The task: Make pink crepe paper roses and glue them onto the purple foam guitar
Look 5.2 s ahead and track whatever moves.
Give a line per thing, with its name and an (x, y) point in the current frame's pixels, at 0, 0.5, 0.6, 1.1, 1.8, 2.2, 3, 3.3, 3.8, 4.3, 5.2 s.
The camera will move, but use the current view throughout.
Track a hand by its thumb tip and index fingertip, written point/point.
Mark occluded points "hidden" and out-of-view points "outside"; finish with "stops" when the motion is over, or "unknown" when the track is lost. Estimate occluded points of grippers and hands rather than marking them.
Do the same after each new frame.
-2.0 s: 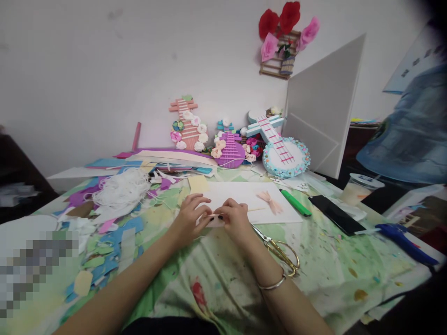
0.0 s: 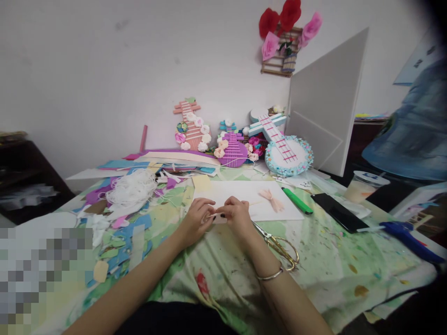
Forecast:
pale pink crepe paper rose: (212, 213) (209, 214) (208, 213) (208, 213) (208, 215) (211, 218) (210, 210) (216, 200) (224, 196) (226, 197) (225, 201)
thin wooden stick: (249, 205) (248, 204) (247, 203) (242, 199) (242, 199) (242, 194) (257, 210) (268, 216) stops
left hand: (212, 215)/(214, 215) (212, 215)/(215, 211) (212, 213)/(215, 208) (207, 212)/(213, 209) (209, 214)/(216, 215) (210, 213)/(216, 216) (212, 210)/(212, 201) (217, 203)/(216, 195) (223, 198)/(223, 191) (227, 204)/(227, 191) (226, 206)/(225, 195)
right hand: (224, 213)/(212, 211) (224, 213)/(212, 211) (225, 212)/(212, 211) (216, 213)/(209, 216) (218, 213)/(210, 215) (226, 211)/(215, 215) (241, 206)/(235, 201) (221, 209)/(221, 193) (226, 196)/(225, 190) (228, 200)/(228, 192) (230, 199)/(231, 191)

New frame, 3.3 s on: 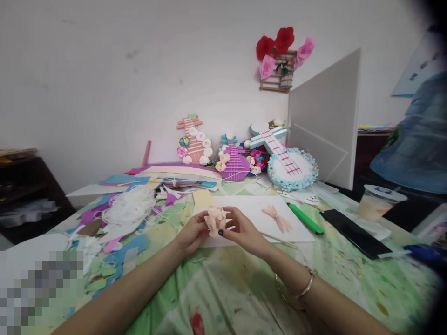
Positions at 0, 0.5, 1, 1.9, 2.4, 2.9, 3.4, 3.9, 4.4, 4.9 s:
pale pink crepe paper rose: (216, 221) (224, 214) (226, 215) (226, 220) (226, 216) (226, 215) (226, 217) (225, 220) (222, 220) (216, 219)
thin wooden stick: (274, 238) (274, 238) (274, 238) (274, 238) (274, 238) (274, 238) (274, 238) (274, 238) (258, 231) (252, 219)
left hand: (217, 223)/(216, 213) (223, 217)/(224, 209) (228, 225)/(228, 209) (227, 226)/(226, 213) (227, 222)/(226, 212) (225, 223)/(228, 213) (226, 225)/(228, 218) (225, 222)/(225, 216) (225, 224)/(222, 216) (217, 222)/(219, 211)
right hand: (221, 230)/(221, 212) (227, 214)/(226, 207) (229, 219)/(229, 209) (231, 217)/(232, 209) (232, 219)/(231, 208) (230, 221)/(230, 208) (231, 222)/(229, 209) (240, 226)/(228, 212) (247, 224)/(246, 217) (252, 218)/(248, 219)

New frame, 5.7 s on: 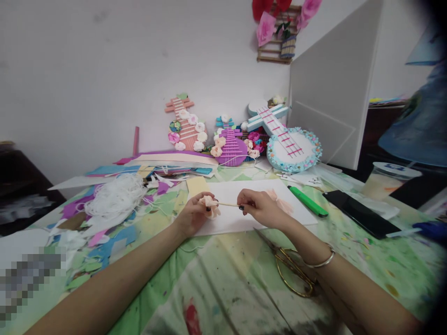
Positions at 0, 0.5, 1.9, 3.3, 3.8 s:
pale pink crepe paper rose: (210, 207) (212, 207) (212, 208) (226, 222) (228, 222)
left hand: (210, 212)/(213, 196) (215, 212)/(213, 198) (220, 211)/(218, 201) (228, 216)/(229, 209) (228, 211)/(226, 211)
right hand: (250, 210)/(240, 207) (248, 210)/(239, 208) (245, 217)/(239, 220) (232, 211)/(233, 211) (233, 210)/(235, 211)

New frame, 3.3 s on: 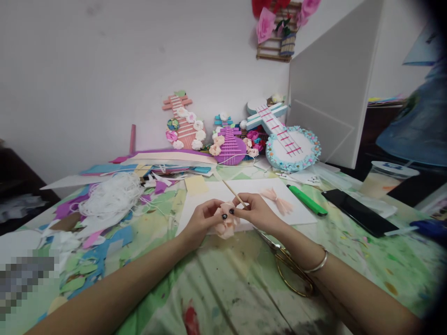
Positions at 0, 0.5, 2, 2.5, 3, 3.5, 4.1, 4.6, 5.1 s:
pale pink crepe paper rose: (226, 221) (227, 222) (225, 210) (225, 214) (215, 207) (216, 207) (214, 206) stops
thin wooden stick: (242, 201) (240, 200) (249, 200) (250, 201) (252, 197) (248, 200) (248, 201) (245, 203) (242, 208)
left hand: (228, 216)/(228, 209) (228, 211)/(226, 211) (226, 213)/(224, 203) (224, 218)/(226, 203) (215, 205)/(219, 199) (220, 210)/(217, 198) (218, 208)/(217, 198) (220, 209)/(218, 200) (219, 209)/(221, 200)
right hand: (231, 210)/(232, 211) (233, 210)/(235, 211) (242, 204)/(233, 204) (236, 209)/(233, 208) (245, 194)/(243, 200) (246, 199)/(246, 206) (246, 200)/(245, 207) (241, 203)/(243, 211) (240, 205)/(241, 217)

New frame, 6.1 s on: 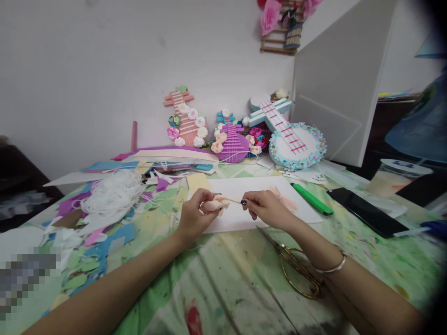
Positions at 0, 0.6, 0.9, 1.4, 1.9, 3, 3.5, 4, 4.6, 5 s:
pale pink crepe paper rose: (214, 205) (217, 211) (217, 209) (220, 213) (219, 211) (227, 215) stops
thin wooden stick: (246, 205) (245, 207) (246, 207) (246, 210) (246, 210) (242, 200) (242, 201) (241, 203) (241, 201) (232, 206)
left hand: (223, 207)/(213, 200) (225, 213)/(219, 200) (225, 212)/(219, 200) (222, 215)/(223, 207) (219, 214)/(223, 202) (229, 214)/(232, 206) (227, 212)/(231, 209) stops
right hand: (247, 204)/(245, 212) (245, 205)/(244, 214) (244, 205)/(245, 215) (246, 208)/(246, 217) (245, 208)/(248, 219) (234, 211)/(232, 203) (234, 210)/(232, 205) (230, 211)/(234, 210) (235, 211)/(233, 209) (236, 212)/(230, 208)

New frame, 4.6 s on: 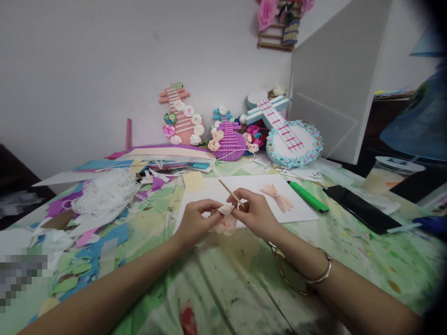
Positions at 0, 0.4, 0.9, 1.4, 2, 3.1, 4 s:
pale pink crepe paper rose: (226, 218) (223, 217) (220, 217) (218, 206) (222, 213) (228, 206) (230, 203)
thin wooden stick: (237, 200) (228, 205) (226, 211) (229, 206) (237, 202) (241, 197) (244, 195)
left hand: (225, 212)/(226, 211) (225, 208)/(226, 209) (226, 210)/(227, 212) (229, 214)/(221, 198) (223, 225)/(231, 202) (219, 203)/(217, 194) (218, 205)/(216, 191)
right hand: (231, 209)/(229, 207) (232, 211)/(226, 207) (231, 212)/(227, 213) (232, 211)/(228, 209) (229, 214)/(226, 201) (234, 201)/(232, 194) (235, 197)/(234, 195)

